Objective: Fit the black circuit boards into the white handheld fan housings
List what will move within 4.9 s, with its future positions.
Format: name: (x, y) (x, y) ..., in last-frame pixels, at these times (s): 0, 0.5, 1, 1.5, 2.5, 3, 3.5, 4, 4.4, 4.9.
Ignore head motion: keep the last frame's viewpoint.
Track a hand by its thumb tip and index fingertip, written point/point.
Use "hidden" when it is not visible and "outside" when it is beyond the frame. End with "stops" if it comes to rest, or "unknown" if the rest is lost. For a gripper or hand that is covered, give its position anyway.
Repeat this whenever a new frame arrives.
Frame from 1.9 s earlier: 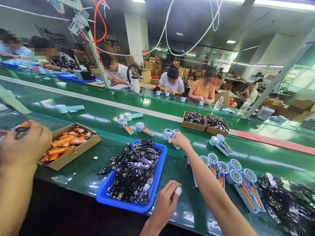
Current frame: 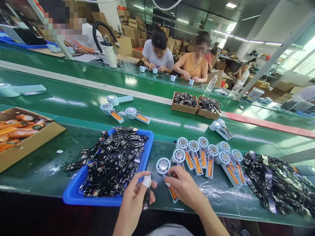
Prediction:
white fan housing with orange battery: (166, 174) (163, 171) (166, 171) (163, 167) (159, 172) stops
black circuit board: (147, 195) (143, 188) (153, 192) (152, 185) (150, 190) (155, 185) (148, 190) (146, 192) (150, 188) (150, 186)
left hand: (149, 177)/(148, 171) (153, 186)/(156, 195) (150, 187)/(156, 185) (160, 182)/(159, 183) (154, 186)/(155, 183) (152, 191)/(157, 182) (153, 188)/(159, 185) (151, 189)/(153, 186) (149, 192)/(154, 175) (147, 191)/(154, 183)
right hand: (173, 180)/(164, 182) (167, 181)/(160, 181) (168, 181)/(160, 181) (167, 181)/(159, 181) (165, 179)/(162, 185) (163, 179)/(162, 185) (162, 180)/(157, 181) (176, 179)/(170, 178) (166, 177)/(162, 176) (160, 181)/(152, 183)

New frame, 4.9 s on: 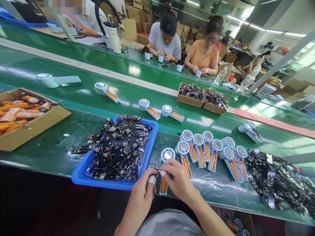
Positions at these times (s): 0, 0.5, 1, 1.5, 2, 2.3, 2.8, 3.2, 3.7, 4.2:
black circuit board: (154, 174) (150, 176) (152, 179) (146, 181) (147, 180) (150, 178) (151, 174) (151, 175) (156, 175) (159, 178)
left hand: (151, 179)/(158, 172) (156, 173)/(158, 174) (155, 178)/(158, 170) (154, 176)/(158, 170) (154, 177)/(160, 170) (151, 179)/(157, 165) (145, 182)/(161, 169) (151, 176)/(154, 164) (153, 179)/(158, 168) (154, 183)/(161, 170)
right hand: (164, 170)/(156, 172) (163, 171)/(158, 172) (163, 168)/(164, 174) (164, 167)/(158, 168) (164, 170)/(159, 171) (174, 176)/(164, 173) (165, 166)/(163, 167) (164, 168)/(159, 170) (164, 168)/(160, 171) (163, 169)/(161, 176)

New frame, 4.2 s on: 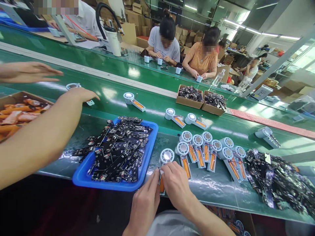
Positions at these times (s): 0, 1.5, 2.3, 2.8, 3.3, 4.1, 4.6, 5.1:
white fan housing with orange battery: (166, 161) (168, 166) (164, 162) (167, 166) (167, 166) (163, 158) (165, 155) (163, 153)
black circuit board: (159, 178) (177, 186) (173, 185) (171, 184) (173, 184) (166, 181) (166, 167) (165, 164)
left hand: (154, 184)/(161, 171) (171, 176)/(171, 171) (160, 171)/(160, 162) (160, 175)/(163, 164) (162, 172)/(165, 164) (162, 166)/(160, 158) (164, 165)/(166, 164) (137, 141)/(140, 138)
right hand: (163, 170)/(161, 176) (165, 180)/(168, 179) (172, 176)/(171, 177) (166, 174)/(173, 192) (170, 179)/(168, 182) (168, 186)/(165, 163) (167, 177)/(167, 157) (166, 170)/(167, 154)

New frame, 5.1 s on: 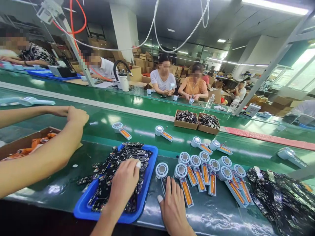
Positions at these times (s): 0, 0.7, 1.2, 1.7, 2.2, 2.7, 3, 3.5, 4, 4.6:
black circuit board: (164, 187) (156, 186) stops
white fan housing with orange battery: (183, 181) (182, 176) (182, 177) (182, 187) (181, 184) (180, 183) (180, 184) (180, 187) (179, 185) (180, 183)
black circuit board: hidden (136, 142) (176, 191) (160, 195) (167, 197) (170, 194) (169, 193) (166, 198) (164, 197) (168, 199)
left hand: (138, 164)/(140, 161) (131, 145)/(134, 144) (180, 196)/(180, 193) (163, 201)/(160, 194) (170, 199)/(171, 192) (172, 201)/(179, 196) (172, 198)/(177, 196) (159, 203)/(166, 189) (165, 202)/(170, 199) (169, 196)/(171, 201)
right hand: (166, 196)/(166, 177) (188, 189)/(183, 184) (186, 194)/(180, 182) (188, 192)/(185, 188) (185, 194)/(181, 196) (185, 203)/(181, 203) (182, 199)/(174, 196) (185, 193)/(178, 193) (183, 194)/(177, 194) (177, 193)/(173, 195)

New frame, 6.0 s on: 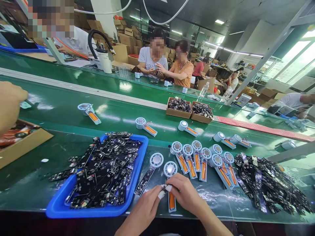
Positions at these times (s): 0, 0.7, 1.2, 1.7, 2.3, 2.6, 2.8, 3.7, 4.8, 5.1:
black circuit board: (161, 189) (157, 188) (154, 187) (155, 188) (153, 192) (151, 193) (149, 193) (156, 187) (154, 187) (153, 186)
left hand: (158, 194)/(168, 191) (152, 194)/(163, 180) (153, 190)/(155, 181) (155, 190)/(156, 184) (156, 192)/(161, 183) (155, 191)/(161, 186) (156, 191)/(162, 186) (150, 193)/(160, 180) (153, 190)/(159, 182) (152, 190)/(158, 183)
right hand: (168, 185)/(162, 188) (178, 175)/(175, 168) (164, 179)/(160, 175) (166, 183)/(160, 184) (165, 183)/(160, 185) (166, 183)/(159, 182) (165, 183)/(157, 186) (177, 189)/(167, 184) (168, 180)/(163, 178) (176, 180)/(169, 177)

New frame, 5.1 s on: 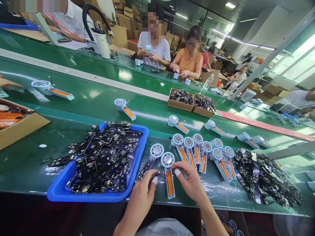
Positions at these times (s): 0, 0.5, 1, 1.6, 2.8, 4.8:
black circuit board: (154, 176) (158, 175) (159, 176) (161, 174) (157, 181) (179, 189)
left hand: (153, 179)/(158, 173) (153, 179)/(160, 171) (155, 179)/(163, 172) (156, 179)/(163, 170) (158, 178)/(167, 172) unknown
right hand: (177, 171)/(170, 168) (174, 175)/(165, 177) (168, 172)/(163, 173) (171, 174)/(161, 174) (170, 172)/(162, 166) (175, 169)/(172, 173)

